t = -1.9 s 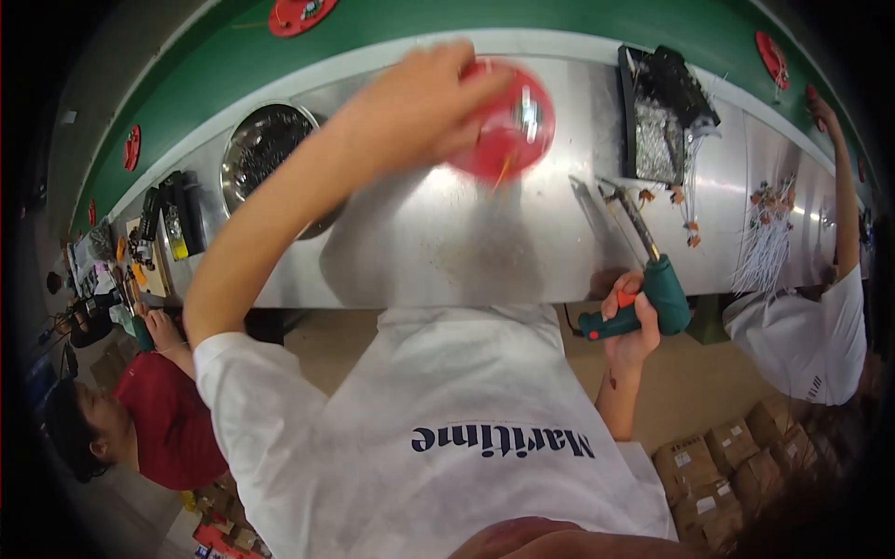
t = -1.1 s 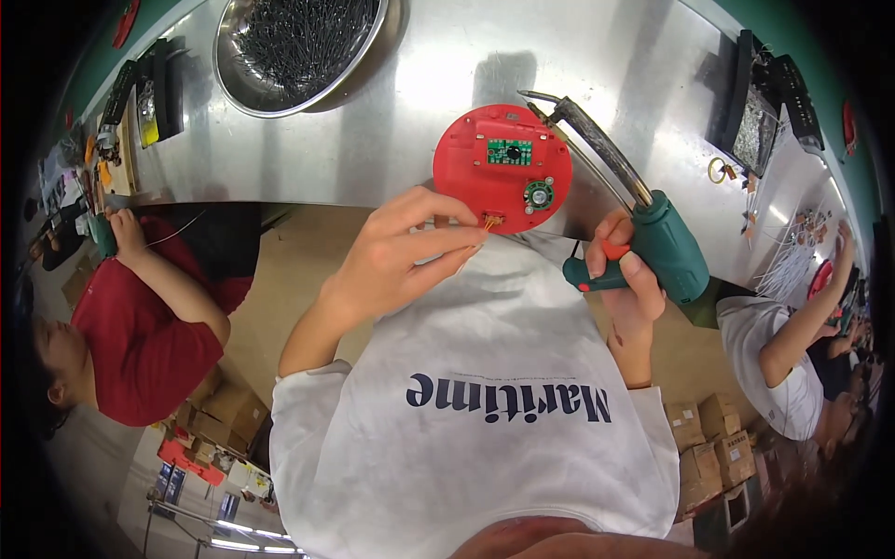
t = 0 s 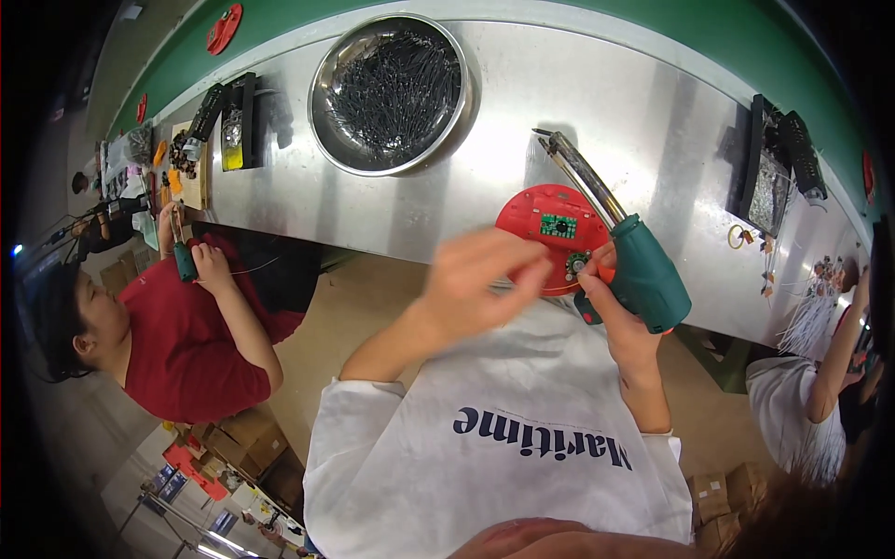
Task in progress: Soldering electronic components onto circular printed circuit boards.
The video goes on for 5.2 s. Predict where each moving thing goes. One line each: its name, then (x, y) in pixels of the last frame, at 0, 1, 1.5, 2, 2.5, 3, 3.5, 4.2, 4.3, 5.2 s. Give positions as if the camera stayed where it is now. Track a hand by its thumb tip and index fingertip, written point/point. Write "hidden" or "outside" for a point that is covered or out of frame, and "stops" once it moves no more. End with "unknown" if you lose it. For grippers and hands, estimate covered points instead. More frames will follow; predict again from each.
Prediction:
green soldering gun: (646, 270) (646, 255) (653, 255) (653, 252) (650, 247) (672, 281) (687, 330) (684, 330) (683, 328) (702, 333)
left hand: (529, 257)/(533, 244) (524, 249)/(537, 238) (570, 292)/(574, 277) (570, 290)/(577, 279) (571, 286)/(578, 272) (545, 253)/(549, 246) stops
right hand: (584, 285)/(599, 262) (583, 276)/(602, 246) (588, 277)/(607, 248) (595, 274)/(610, 249) (591, 271)/(603, 245) (623, 293)/(627, 268) (647, 338)/(652, 321) (645, 337)/(649, 323) (644, 336)/(649, 322) (668, 343)/(664, 312)

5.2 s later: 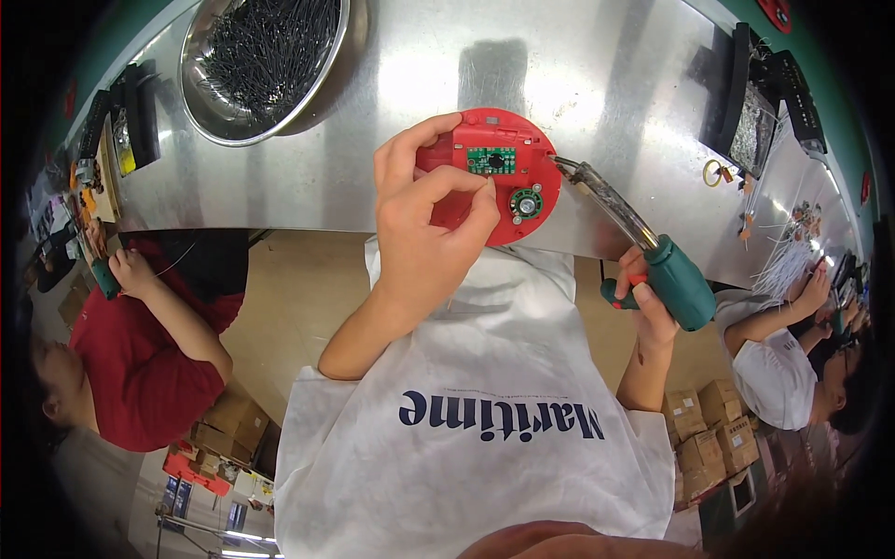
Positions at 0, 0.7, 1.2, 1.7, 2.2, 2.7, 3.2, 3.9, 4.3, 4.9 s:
green soldering gun: (674, 279) (694, 275) (688, 271) (699, 273) (681, 265) (644, 246) (633, 221) (632, 214) stops
red disc with circuit board: (492, 176) (552, 72) hidden hidden hidden hidden hidden hidden hidden hidden
left hand: (484, 192)/(483, 184) (495, 93)/(491, 32) unknown
right hand: (635, 291)/(628, 253) (671, 280)/(662, 254) (661, 275)/(654, 255) (671, 276)/(663, 250) (647, 276)/(636, 246) (581, 258)/(586, 229) (552, 228)/(575, 201) (555, 229)/(578, 204) (556, 226)/(581, 197) (556, 226)/(580, 195)

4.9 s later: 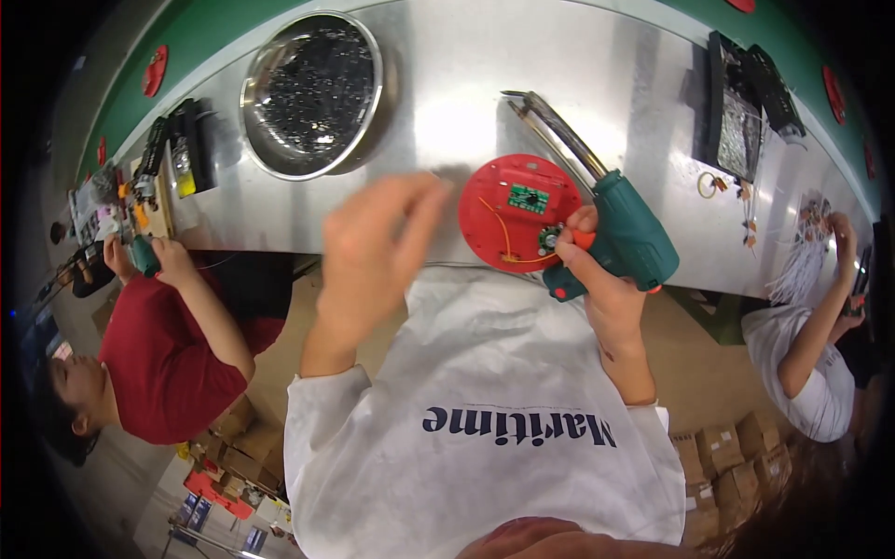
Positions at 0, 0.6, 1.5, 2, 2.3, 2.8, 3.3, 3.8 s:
green soldering gun: (629, 226) (631, 227) (623, 215) (639, 225) (670, 284) (662, 315) (657, 318) (652, 323)
left hand: (426, 186)/(424, 177) (535, 263)/(546, 250) (536, 261)/(546, 252) (529, 251)/(535, 241) (518, 225)/(521, 217) stops
right hand: (564, 249)/(582, 219) (562, 252)/(580, 223) (562, 243)/(572, 218) (584, 248)/(590, 226) (624, 299)/(624, 276) (616, 324)/(622, 308) stops

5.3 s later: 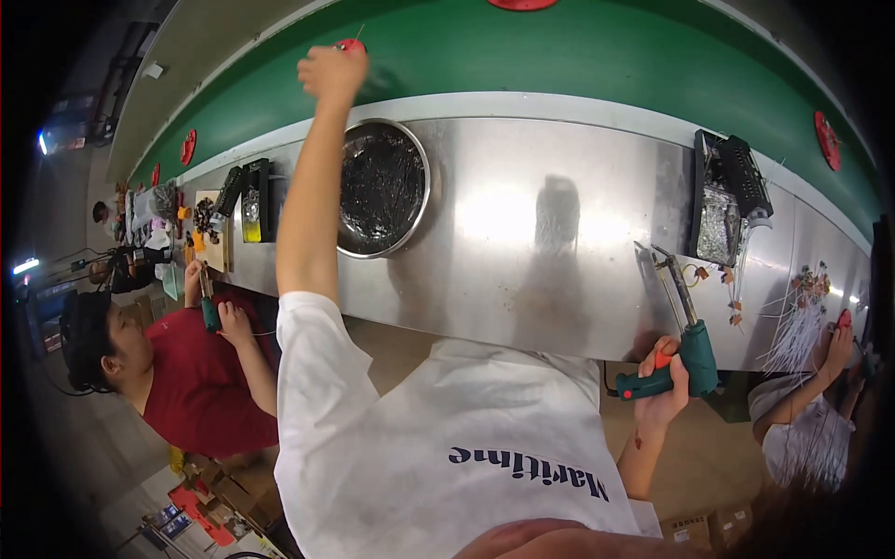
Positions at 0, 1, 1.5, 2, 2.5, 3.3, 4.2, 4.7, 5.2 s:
green soldering gun: (696, 355) (676, 365) (614, 325) (615, 318) (621, 315) (612, 309) (620, 305) (618, 311) (647, 362)
red disc with circuit board: (350, 52) (528, 298) stops
left hand: (363, 47)/(325, 54) (485, 328)/(495, 272) (529, 334)/(536, 323) (529, 332)/(533, 319) (372, 199)/(372, 188) (515, 325)/(523, 306) (544, 341)/(548, 332) (541, 342)/(544, 330) (525, 307)/(526, 300)
right hand: (677, 359)/(666, 350) (651, 372)/(643, 357) (556, 345)/(568, 318) (559, 330)/(571, 308) (568, 332)/(584, 310) (553, 330)/(570, 302) (566, 327)/(579, 306) (563, 328)/(575, 308) (606, 372)/(609, 359)

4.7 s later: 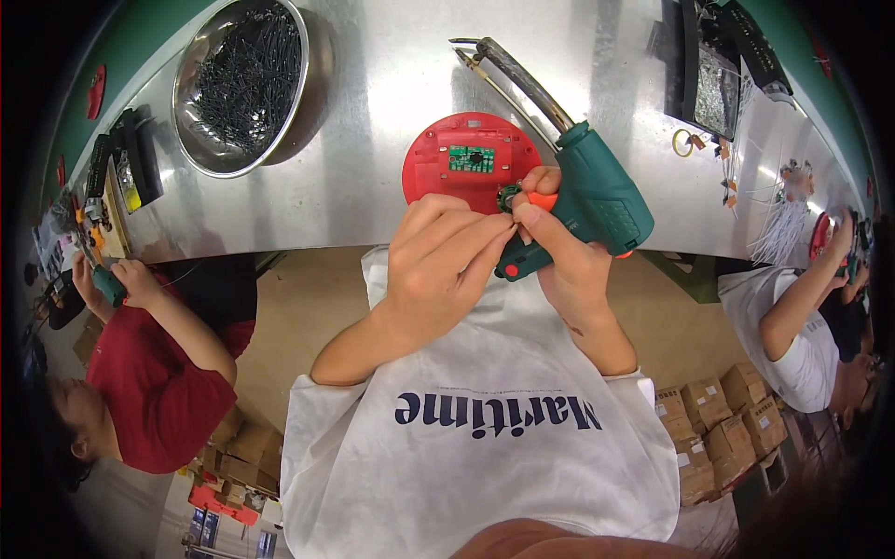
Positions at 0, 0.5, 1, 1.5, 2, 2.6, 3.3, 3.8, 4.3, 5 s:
green soldering gun: (600, 184) (643, 250) (641, 267) (638, 274) (634, 277) (652, 269) (745, 294) (694, 256) (694, 258) (687, 253)
red disc with circuit board: (471, 176) (474, 175) (474, 175) (471, 173) (473, 171) (475, 169) (507, 175) (476, 171) hidden hidden
red disc with circuit board: (95, 91) (95, 91) (95, 91) (95, 91) (95, 91) (95, 91) (95, 91) (95, 91) (95, 91) (486, 113)
left hand: (498, 233)/(501, 218) (467, 189)/(466, 180) stops
right hand: (525, 211)/(538, 183) (591, 266)/(589, 246) (591, 280)/(592, 262) (589, 283)/(593, 266) (585, 285)/(593, 265) (605, 282)/(605, 261) (726, 272)/(728, 259) (675, 262)/(662, 239) (678, 258)/(664, 242) (665, 256)/(652, 235)

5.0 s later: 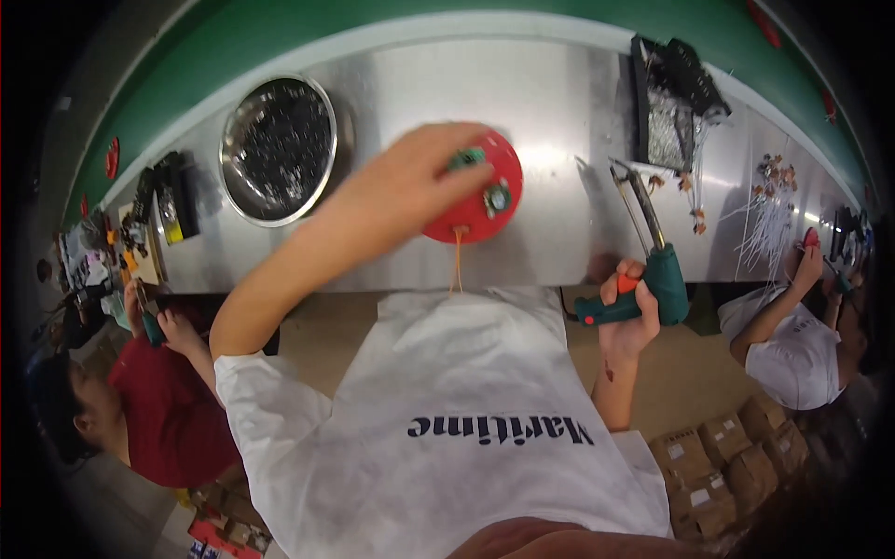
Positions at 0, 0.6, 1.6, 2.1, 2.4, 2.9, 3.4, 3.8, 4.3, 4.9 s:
green soldering gun: (663, 282) (620, 282) (589, 266) (572, 259) (587, 252) (586, 248) (584, 246) (575, 239) (576, 245) (577, 234)
red disc with circuit board: (468, 184) (474, 233) stops
left hand: (439, 186)/(475, 158) (446, 317)/(454, 306) (466, 293)/(478, 281) (488, 291)/(495, 278) (318, 178)/(312, 174) (300, 164)/(295, 164) (309, 185)/(306, 174) (466, 269)/(475, 253) (494, 293)/(499, 281) (499, 286)/(500, 276)
right hand: (642, 288)/(630, 271) (588, 306)/(574, 281) (541, 289)/(541, 262) (509, 280)/(523, 256) (521, 271)/(536, 249) (524, 273)/(539, 245) (522, 270)/(537, 241) (509, 271)/(526, 236) (510, 277)/(524, 245) (520, 266)/(531, 236)

